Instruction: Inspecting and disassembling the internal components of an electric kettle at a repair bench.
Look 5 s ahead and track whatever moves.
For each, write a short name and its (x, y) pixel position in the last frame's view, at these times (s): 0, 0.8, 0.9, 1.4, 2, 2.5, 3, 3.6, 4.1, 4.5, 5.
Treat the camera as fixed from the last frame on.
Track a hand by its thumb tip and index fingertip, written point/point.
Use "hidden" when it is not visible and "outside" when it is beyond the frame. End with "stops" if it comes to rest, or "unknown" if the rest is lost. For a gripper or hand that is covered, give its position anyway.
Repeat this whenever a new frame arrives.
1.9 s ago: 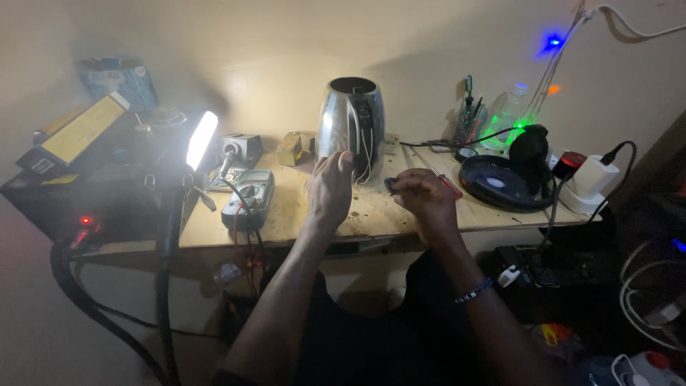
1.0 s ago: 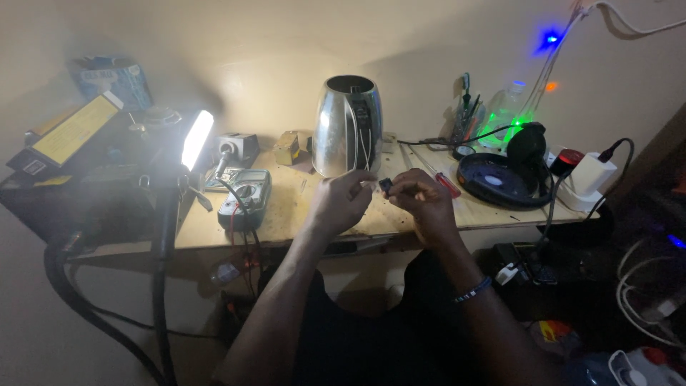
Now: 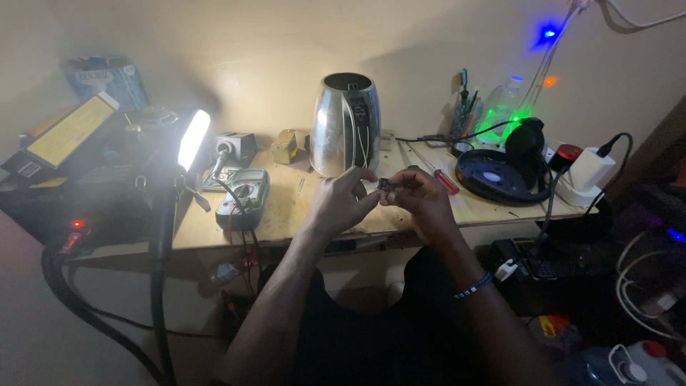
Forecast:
small black switch part: (385, 187) (385, 189) (384, 190) (388, 191) (381, 202) stops
black kettle switch with white wires: (359, 110) (359, 110) (359, 110) (359, 110) (359, 110) (359, 110) (356, 114) (354, 129) stops
left hand: (381, 195)/(373, 182) (386, 199)/(378, 187) (386, 200)/(379, 186) (367, 177)/(362, 184) (357, 166)/(352, 179) (353, 162)/(351, 175) (365, 163)/(348, 152) (372, 176)/(352, 179) (373, 173)/(357, 176) (373, 161)/(362, 175) (372, 163)/(358, 175)
right hand: (387, 197)/(392, 181) (392, 189)/(391, 176) (392, 190)/(391, 176) (396, 189)/(392, 177) (393, 192)/(387, 181) (394, 192)/(386, 183) (393, 183)/(383, 182) (393, 190)/(382, 187) (455, 120)/(452, 115) (483, 96)/(482, 90) (481, 96)/(472, 90)

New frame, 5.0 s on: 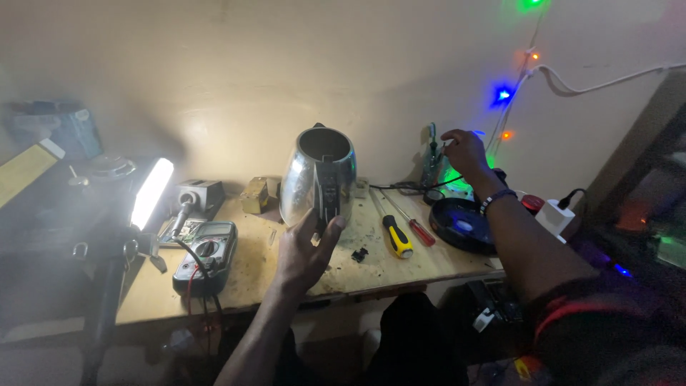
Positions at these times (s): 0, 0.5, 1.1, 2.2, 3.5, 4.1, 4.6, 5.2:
stainless steel electric kettle: (319, 176) (319, 176) (318, 177) (303, 181) stops
metal tweezers: (439, 153) (433, 158) (446, 141) (380, 165) (361, 179) (374, 191) (360, 233) (362, 240)
black kettle switch with white wires: (329, 190) (329, 189) (329, 189) (325, 202) stops
left hand: (345, 220)/(331, 231) (351, 220)/(334, 232) (346, 220)/(332, 229) (346, 229)/(332, 238) (345, 231)/(331, 242) (345, 232)/(329, 243) (344, 230)/(329, 239) (328, 222)/(331, 233)
right hand: (446, 146)/(438, 140) (437, 153)/(435, 146) (460, 120)/(461, 120) (372, 163)/(375, 159) (352, 177)/(356, 176) (360, 193)/(376, 189) (340, 230)/(341, 232) (337, 232)/(338, 228)

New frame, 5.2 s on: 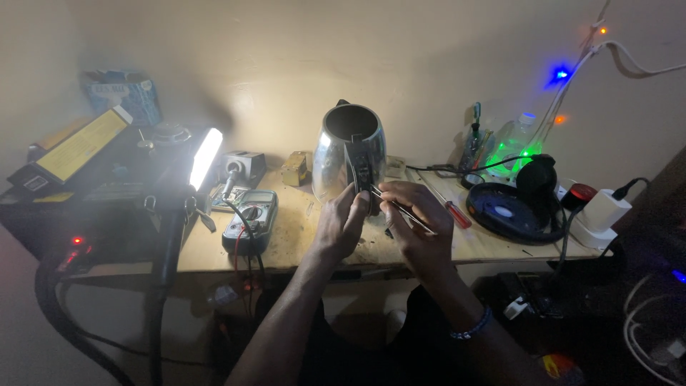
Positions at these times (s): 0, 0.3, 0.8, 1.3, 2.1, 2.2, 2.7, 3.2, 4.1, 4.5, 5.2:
stainless steel electric kettle: (348, 151) (349, 152) (360, 153) (365, 154) (366, 154) (366, 154) (363, 154) stops
metal tweezers: (404, 210) (414, 171) (425, 140) (426, 147) (431, 149) (430, 149) (422, 152) (420, 149) (425, 143) (438, 167) (411, 178)
black kettle switch with white wires: (363, 174) (365, 175) (382, 177) stops
left hand: (369, 193)/(371, 205) (377, 196)/(375, 208) (386, 204)/(379, 221) (387, 207)/(373, 224) (383, 209)/(370, 223) (381, 208)/(370, 223) (384, 209)/(372, 226) (388, 213)/(373, 228) (384, 210)/(373, 223) (382, 209)/(372, 223) (384, 204)/(376, 218)
right hand: (380, 201)/(382, 197) (399, 170)/(416, 157) (406, 148)/(420, 131) (411, 154)/(421, 137) (414, 156)/(428, 143) (413, 156)/(427, 143) (405, 160)/(419, 147) (404, 157)/(413, 140) (410, 146)/(421, 134) (424, 150)/(425, 147) (388, 190)/(382, 173)

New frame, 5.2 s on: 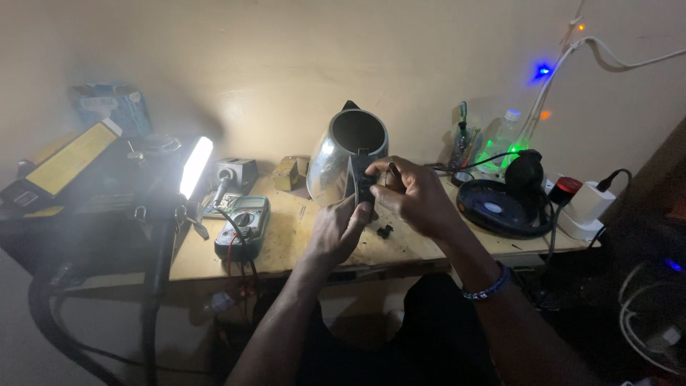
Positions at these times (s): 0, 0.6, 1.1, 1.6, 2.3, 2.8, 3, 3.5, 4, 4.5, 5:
metal tweezers: (397, 178) (399, 172) (409, 187) (415, 199) (408, 214) (406, 216) (407, 217) (407, 218) (409, 222) (409, 222) (413, 203)
black kettle switch with white wires: (367, 183) (369, 182) (371, 186) (381, 191) (381, 199) (379, 199) stops
left hand: (371, 204)/(365, 219) (369, 199)/(369, 216) (371, 196)/(370, 201) (382, 200)/(366, 198) (385, 212)/(372, 203) (375, 207)/(371, 200) (376, 213)/(371, 195) (379, 218)/(365, 193) (380, 220)/(369, 197) (380, 221)/(369, 198) (378, 217)/(363, 196)
right hand: (375, 191)/(368, 174) (377, 187)/(367, 170) (378, 191)/(377, 174) (386, 194)/(386, 179) (386, 207)/(383, 190) (381, 205)/(379, 187) (382, 203)/(380, 186) (386, 195)/(376, 183) (386, 202)/(377, 186) (388, 202)/(377, 185) (384, 169)/(381, 159)

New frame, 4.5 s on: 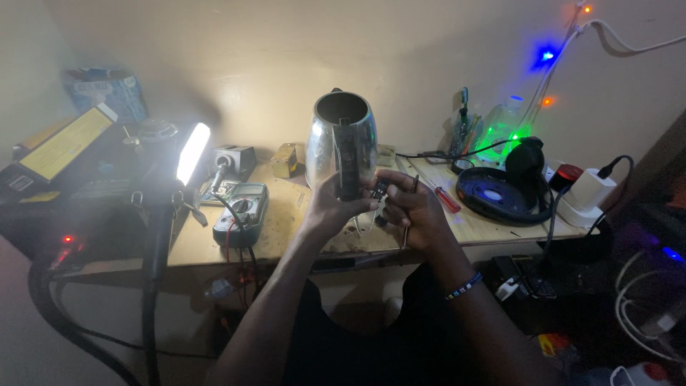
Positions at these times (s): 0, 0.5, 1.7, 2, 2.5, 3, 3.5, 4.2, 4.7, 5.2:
metal tweezers: (411, 209) (415, 190) (418, 198) (412, 199) (406, 214) (406, 220) (409, 221) (411, 224) stops
black kettle switch with white wires: (381, 188) (376, 185) (374, 183) (373, 181) (373, 178) (377, 181) (381, 180) (389, 179) (395, 177) (382, 176)
left hand: (382, 208)/(370, 185) (379, 205)/(364, 183) (378, 199)/(367, 184) (378, 197)/(364, 177) (374, 199)/(365, 182) (374, 200)/(368, 182) (369, 198)/(366, 185) (374, 198)/(363, 184) (389, 213)/(377, 201) (382, 208)/(380, 203)
right hand: (389, 190)/(379, 172) (385, 156)/(383, 146) (393, 191)/(392, 199) (396, 196)/(391, 205) (382, 196)/(381, 197) (382, 194)/(379, 196) (389, 195)/(388, 198) (392, 195)/(393, 196) stops

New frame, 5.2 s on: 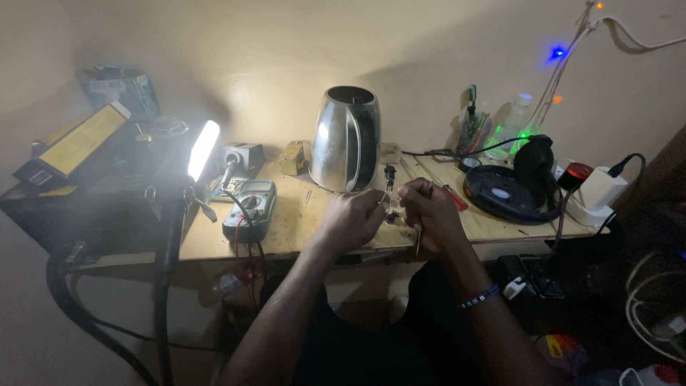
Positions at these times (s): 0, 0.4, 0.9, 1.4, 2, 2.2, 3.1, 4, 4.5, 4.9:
black kettle switch with white wires: (390, 173) (396, 178) (397, 179) (394, 177) (390, 177) (390, 178) (378, 185) stops
left hand: (391, 204)/(388, 200) (384, 204)/(385, 209) (382, 205)/(388, 207) (382, 207)/(388, 186) (380, 206)/(387, 184) (383, 207)/(388, 186) (382, 198)/(385, 183) (382, 197)/(385, 179) (380, 195)/(382, 179) (376, 193)/(381, 177)
right hand: (402, 191)/(404, 193) (404, 185)/(403, 189) (402, 187)/(402, 191) (401, 190)/(399, 193) (396, 196)/(396, 197) (391, 199)/(394, 200) (409, 184)/(397, 192) stops

